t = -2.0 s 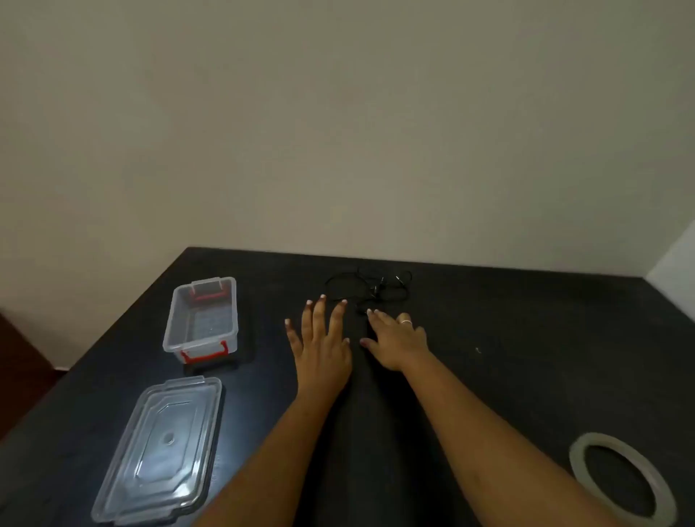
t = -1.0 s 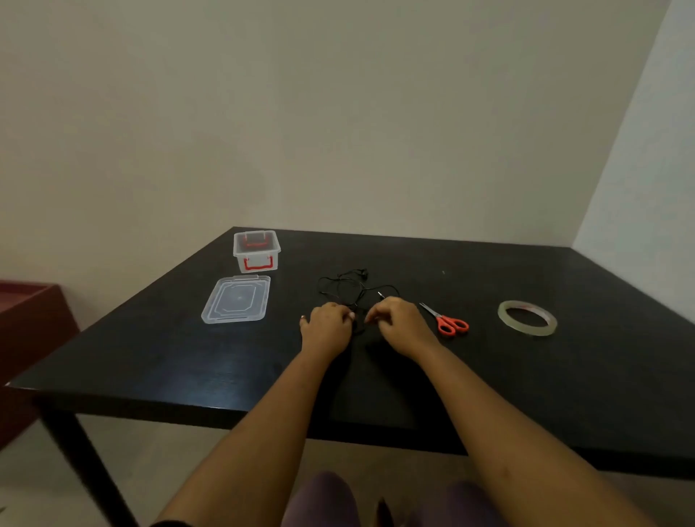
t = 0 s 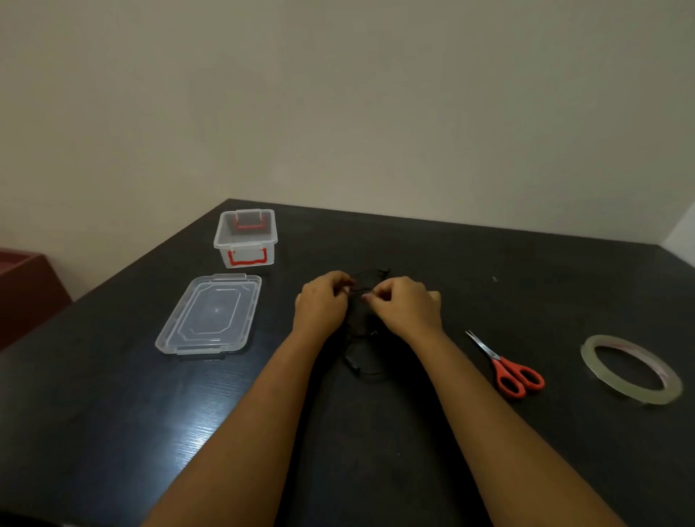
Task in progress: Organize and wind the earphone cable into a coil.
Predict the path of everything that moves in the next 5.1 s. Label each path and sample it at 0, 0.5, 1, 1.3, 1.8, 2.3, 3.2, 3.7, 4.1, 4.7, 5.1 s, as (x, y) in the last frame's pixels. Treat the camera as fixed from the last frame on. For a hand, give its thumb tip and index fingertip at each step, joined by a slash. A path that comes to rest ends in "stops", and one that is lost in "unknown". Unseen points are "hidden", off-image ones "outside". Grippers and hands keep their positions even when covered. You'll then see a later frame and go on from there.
black earphone cable: (364, 321) (374, 304) (382, 301) (378, 297) (353, 300) (360, 299) (368, 297) (377, 295) (368, 284) (385, 283) (375, 300)
left hand: (342, 287)/(354, 281) (335, 253)/(346, 264) (341, 271)/(355, 277) (380, 288)/(378, 260) (315, 242)/(330, 241) (305, 218)/(343, 232) (403, 331)/(370, 226) (333, 277)/(358, 289) (307, 262)/(309, 255) (393, 282)/(381, 240) (377, 273)/(375, 268)
right hand: (364, 285)/(370, 294) (404, 257)/(392, 262) (406, 266)/(402, 257) (387, 276)/(375, 270) (409, 286)/(377, 250) (406, 268)/(403, 261) (367, 287)/(364, 282) (427, 257)/(421, 254) (454, 257)/(447, 252) (421, 251)/(415, 248) (382, 260)/(376, 257)

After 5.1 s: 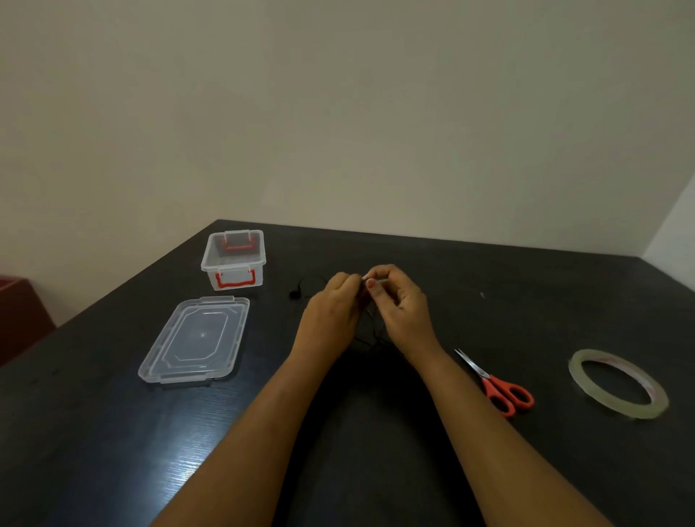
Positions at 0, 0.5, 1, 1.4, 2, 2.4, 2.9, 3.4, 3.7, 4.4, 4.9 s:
black earphone cable: (367, 317) (353, 295) (373, 311) (373, 324) (338, 276) (368, 308) (332, 320) (361, 322) (328, 313) (299, 321) (329, 294)
left hand: (364, 293)/(362, 288) (354, 298)/(359, 285) (331, 286)/(336, 288) (370, 285)/(375, 279) (302, 274)/(305, 262) (376, 285)/(370, 283) (289, 282)/(286, 266) (371, 280)/(361, 300) (279, 260)/(298, 269) (375, 277)/(379, 307) (328, 286)/(319, 299)
right hand: (369, 281)/(362, 278) (366, 305)/(359, 280) (421, 273)/(412, 268) (374, 286)/(362, 273) (396, 277)/(384, 284) (374, 292)/(363, 294) (405, 283)/(395, 283) (394, 286)/(390, 289) (415, 286)/(402, 290) (414, 271)/(408, 277) (427, 280)/(433, 262)

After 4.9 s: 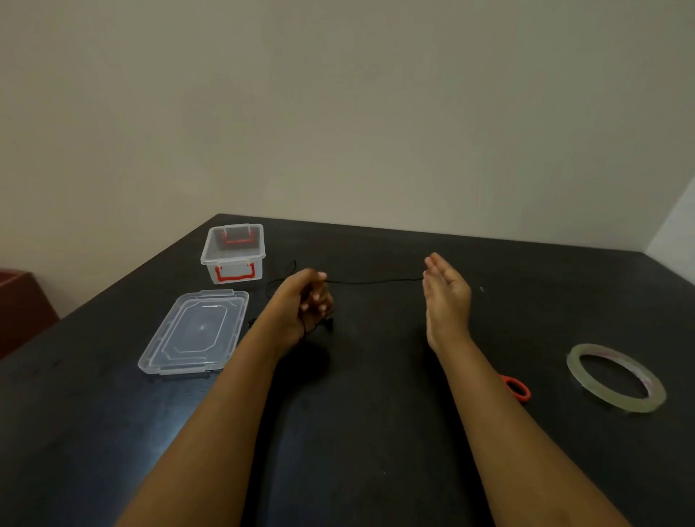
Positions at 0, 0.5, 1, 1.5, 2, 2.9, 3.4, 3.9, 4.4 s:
black earphone cable: (328, 288) (292, 322) (379, 304) (339, 313) (327, 315) (353, 304) (361, 294) (334, 301) (358, 303)
left hand: (326, 279)/(317, 292) (391, 331)/(401, 326) (377, 291)/(374, 262) (340, 277)/(351, 281) (330, 261)/(344, 272) (359, 283)/(375, 285) (367, 268)/(394, 264) (334, 267)/(343, 244) (359, 280)/(368, 296)
right hand: (426, 274)/(432, 256) (430, 270)/(429, 253) (394, 291)/(392, 269) (385, 282)/(381, 271) (347, 303)/(347, 310) (362, 295)/(355, 292) (391, 271)/(383, 277) (343, 295)/(339, 309) (383, 280)/(383, 291)

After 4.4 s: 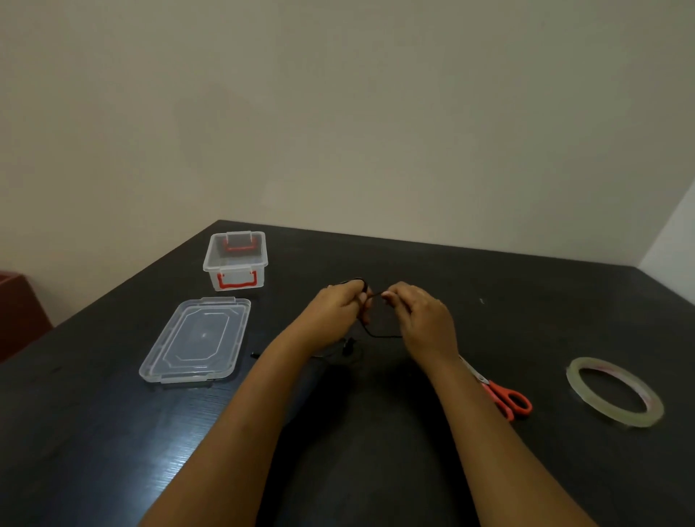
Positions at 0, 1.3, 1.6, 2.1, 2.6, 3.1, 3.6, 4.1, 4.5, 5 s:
black earphone cable: (362, 313) (378, 325) (345, 305) (360, 299) (380, 329) (330, 282) (372, 316) (328, 296) (348, 322) (352, 316)
left hand: (363, 291)/(372, 307) (396, 294)/(412, 309) (348, 264)/(348, 246) (366, 292)/(380, 281) (383, 293)/(410, 303) (341, 288)/(331, 245) (373, 286)/(383, 316) (328, 266)/(323, 247) (357, 282)/(373, 317) (357, 284)/(377, 305)
right hand: (387, 291)/(386, 302) (393, 277)/(384, 283) (350, 303)/(338, 314) (365, 298)/(369, 299) (382, 277)/(374, 292) (341, 321)/(335, 327) (382, 292)/(373, 287) (346, 321)/(339, 323) (357, 312)/(349, 306) (352, 311)/(352, 294)

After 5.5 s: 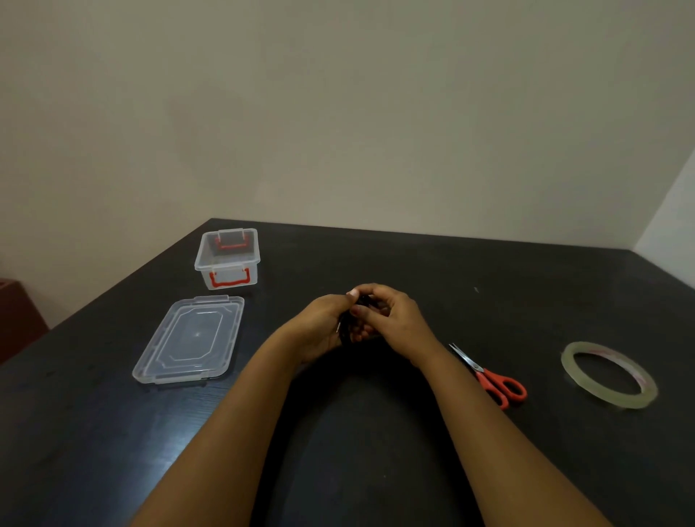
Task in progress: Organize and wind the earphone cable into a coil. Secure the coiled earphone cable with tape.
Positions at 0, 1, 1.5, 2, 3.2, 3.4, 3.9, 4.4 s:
black earphone cable: (351, 317) (367, 319) (414, 341) (474, 350) (541, 331) (555, 332) (560, 348) (526, 353)
roll of clear tape: (609, 375) (609, 375) (609, 375) (619, 379) (601, 375) (603, 378) (602, 383) (597, 382)
small strip of clear tape: hidden hidden hidden hidden hidden hidden (637, 352) (607, 352)
left hand: (358, 292)/(378, 303) (365, 300)/(367, 300) (399, 317)/(418, 313) (456, 323)/(468, 315) (551, 350)/(572, 338) (565, 353)/(579, 339) (571, 382)/(580, 364) (521, 326)/(543, 298)
right hand: (352, 307)/(349, 291) (372, 309)/(363, 298) (454, 320)/(451, 312) (669, 420)/(630, 382) (607, 375)/(599, 371) (613, 373)/(607, 367) (636, 364)/(634, 355) (605, 353)/(607, 341)

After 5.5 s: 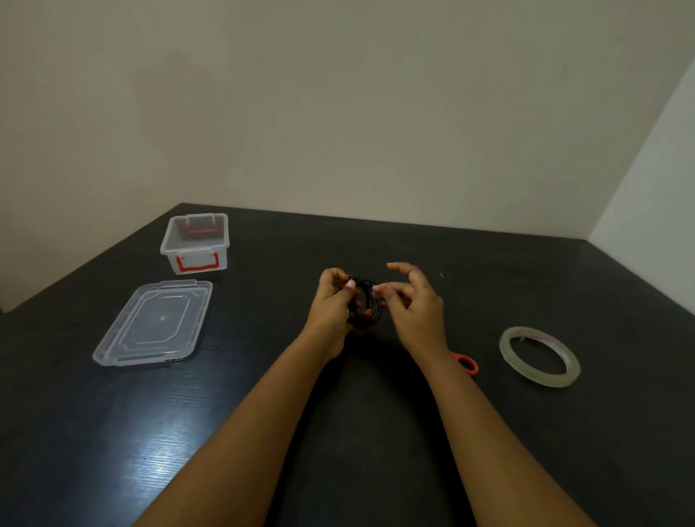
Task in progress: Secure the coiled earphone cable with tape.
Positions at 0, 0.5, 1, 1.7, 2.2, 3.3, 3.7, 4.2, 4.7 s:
black earphone cable: (364, 302) (369, 300) (370, 300) (367, 297) (373, 298) (364, 305) (372, 315) (375, 317) (362, 311)
left hand: (351, 282)/(352, 280) (358, 282)/(358, 269) (357, 284)/(365, 268) (356, 277)/(362, 270) (363, 280)/(369, 272) (367, 268)/(361, 280) (370, 293)/(353, 299) (374, 301)/(376, 286) (359, 292)/(352, 299)
right hand: (384, 287)/(388, 264) (380, 294)/(386, 270) (382, 292)/(389, 267) (373, 293)/(384, 273) (382, 290)/(385, 277) (375, 288)/(366, 277) (381, 290)/(369, 279) (379, 290)/(367, 279) (385, 284)/(382, 270)

